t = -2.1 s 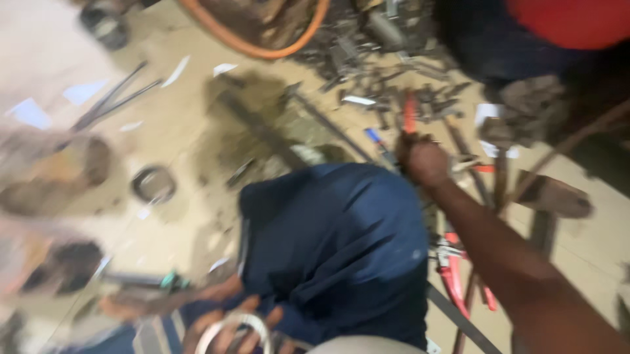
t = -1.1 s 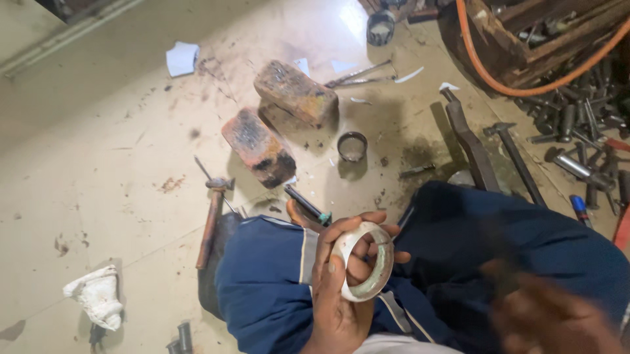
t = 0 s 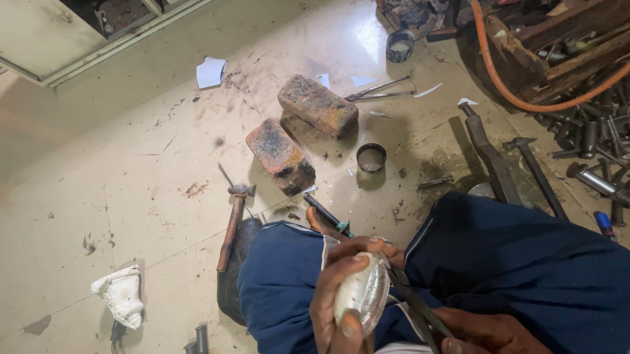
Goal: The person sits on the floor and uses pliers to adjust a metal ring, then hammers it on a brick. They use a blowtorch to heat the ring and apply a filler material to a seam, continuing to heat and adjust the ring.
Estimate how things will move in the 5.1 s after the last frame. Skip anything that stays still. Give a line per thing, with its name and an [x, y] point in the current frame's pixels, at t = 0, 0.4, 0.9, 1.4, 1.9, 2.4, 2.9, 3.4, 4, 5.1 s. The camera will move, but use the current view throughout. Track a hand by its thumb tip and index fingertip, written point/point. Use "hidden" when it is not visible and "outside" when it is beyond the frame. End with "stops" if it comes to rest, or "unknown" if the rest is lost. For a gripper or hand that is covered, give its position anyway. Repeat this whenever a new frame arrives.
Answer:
silver bangle ring: [362, 294] [361, 297] [364, 298] [362, 297] [363, 298] [360, 306] [359, 311] [362, 299] [363, 284] [404, 281]
dark steel pliers: [421, 315] [423, 317] [421, 317] [422, 317] [423, 320] [423, 325] [422, 325] [425, 320] [522, 318] [450, 345]
left hand: [346, 313]/[367, 259] [344, 316]/[366, 265] [351, 317]/[369, 268] [349, 322]/[369, 268] [339, 323]/[365, 270] [337, 328]/[361, 277] [342, 333]/[361, 282] [345, 321]/[364, 269] [350, 270]/[368, 240] [373, 300]/[367, 241]
right hand: [449, 336]/[427, 314] [453, 339]/[436, 319] [452, 345]/[433, 321] [456, 351]/[434, 325] [452, 348]/[435, 322] [449, 351]/[436, 327] outside/[437, 330] [458, 351]/[439, 327] [552, 352]/[538, 324] [431, 303]/[419, 268]

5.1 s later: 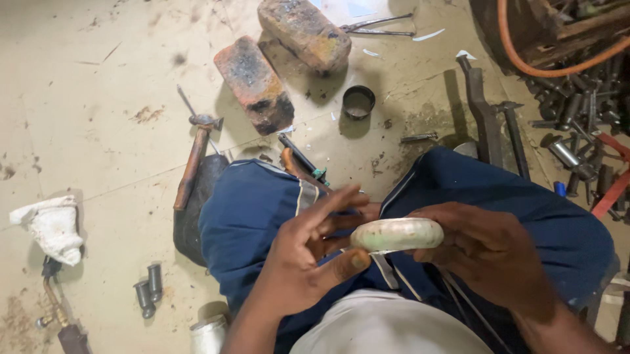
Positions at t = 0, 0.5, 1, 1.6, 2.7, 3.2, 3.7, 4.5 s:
silver bangle ring: [397, 235] [393, 242] [394, 241] [383, 245] [387, 235] [382, 241] [388, 235] [389, 216]
left hand: [366, 253]/[362, 190] [364, 255]/[366, 216] [374, 258]/[367, 212] [373, 265]/[362, 213] [373, 264]/[368, 220] [371, 259]/[363, 204] [368, 250]/[358, 198] [373, 258]/[344, 183]
right hand: [417, 259]/[410, 223] [412, 263]/[408, 223] [412, 257]/[407, 218] [411, 259]/[406, 218] [411, 254]/[407, 211] [407, 257]/[404, 210] [411, 253]/[409, 209] [420, 241]/[418, 200]

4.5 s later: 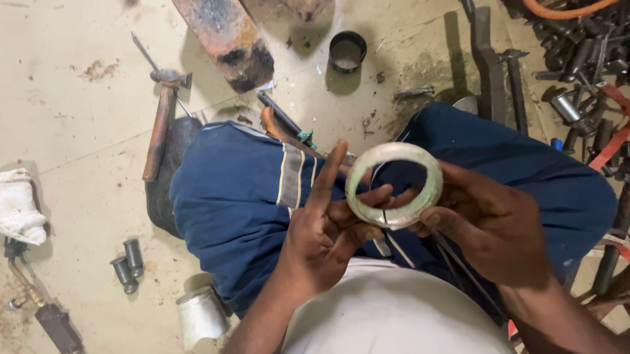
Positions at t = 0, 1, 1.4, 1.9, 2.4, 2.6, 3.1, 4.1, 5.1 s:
silver bangle ring: [395, 185] [401, 198] [410, 206] [406, 217] [394, 101] [430, 29] [481, 10] [477, 15] [480, 20]
small dark-handled hammer: [517, 91] [517, 91] [517, 91] [517, 91] [517, 91] [517, 91] [517, 91] [517, 91] [528, 83]
left hand: [378, 231]/[343, 148] [400, 227]/[395, 190] [403, 217]/[396, 184] [382, 215]/[386, 188] [377, 96]/[389, 71] [422, 19]/outside outside [469, 10]/[492, 3] [465, 32]/[473, 4]
right hand: [428, 211]/[426, 165] [436, 188]/[413, 174] [439, 194]/[417, 184] [438, 215]/[418, 193] [575, 183]/[577, 161] [625, 177]/outside [556, 234]/[563, 226] [574, 242]/[583, 225] [515, 122]/[530, 99]

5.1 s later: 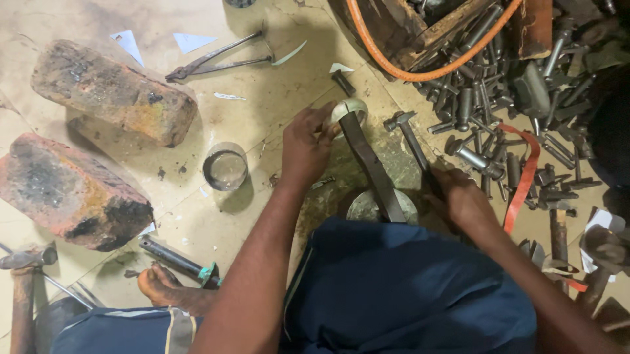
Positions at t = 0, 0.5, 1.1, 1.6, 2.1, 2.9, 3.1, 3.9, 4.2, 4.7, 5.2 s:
silver bangle ring: [348, 115] [348, 111] [352, 111] [351, 109] [350, 110] [354, 111] [354, 111] [353, 106] [352, 108] [352, 109] [334, 94]
small dark-handled hammer: [420, 160] [439, 128] [401, 121] [401, 118] [397, 117] [393, 126] [392, 125] [408, 117] [408, 116] [414, 116] [426, 164]
left hand: [338, 128]/[335, 102] [338, 127]/[334, 102] [337, 124]/[338, 99] [339, 121]/[337, 97] [342, 122]/[336, 99] [346, 116]/[341, 99] [347, 119]/[341, 102] [333, 127]/[341, 101] [331, 128]/[340, 103] [342, 127]/[338, 103] [308, 108]/[320, 77]
right hand: [426, 191]/[433, 162] [448, 153]/[454, 127] [423, 155]/[413, 122] [425, 152]/[412, 120] [429, 161]/[412, 121] [423, 156]/[406, 122] [422, 158]/[408, 122] [427, 146]/[422, 116] [435, 149]/[422, 117] [428, 142]/[427, 111] [421, 165]/[425, 143]

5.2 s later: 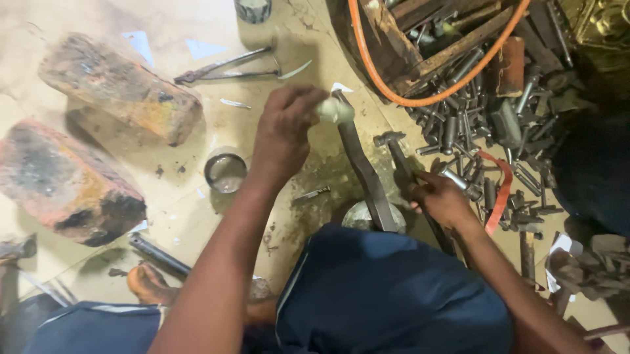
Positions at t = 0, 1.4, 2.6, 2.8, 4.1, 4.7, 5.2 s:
silver bangle ring: [335, 110] outside outside outside outside outside outside
small dark-handled hammer: [411, 183] [398, 188] stops
left hand: [309, 121]/[324, 94] outside outside outside outside outside outside
right hand: [407, 183]/[411, 163] outside outside outside outside outside outside

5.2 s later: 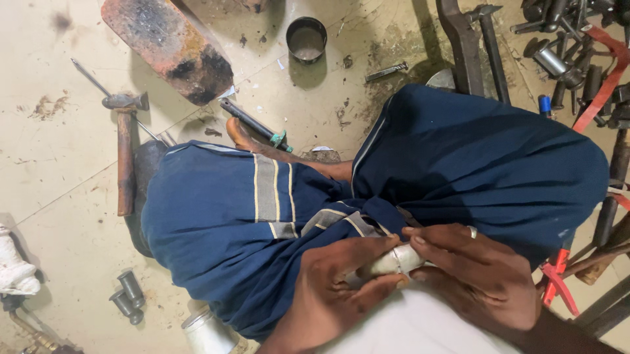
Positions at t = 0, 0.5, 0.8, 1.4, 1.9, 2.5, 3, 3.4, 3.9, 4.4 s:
silver bangle ring: [396, 261] [389, 249] [387, 234] [379, 228] [374, 224] [322, 168] [249, 5] outside outside outside
reddish scorched brick: [167, 46] [167, 46] [167, 46] [167, 46] [167, 46] [167, 46] [155, 23] [161, 7] outside outside
left hand: [401, 283]/[392, 239] [397, 270]/[385, 234] [373, 244]/[369, 211] [327, 230]/[356, 201] [331, 225]/[350, 195] [294, 187]/[299, 153] [171, 20]/[66, 18] [198, 6]/outside [206, 10]/outside outside
right hand: [417, 278]/[413, 239] [424, 265]/[425, 216] [424, 256]/[419, 206] [417, 243]/[417, 196] [409, 245]/[406, 194] [357, 204]/[356, 147] [286, 20]/outside outside outside outside

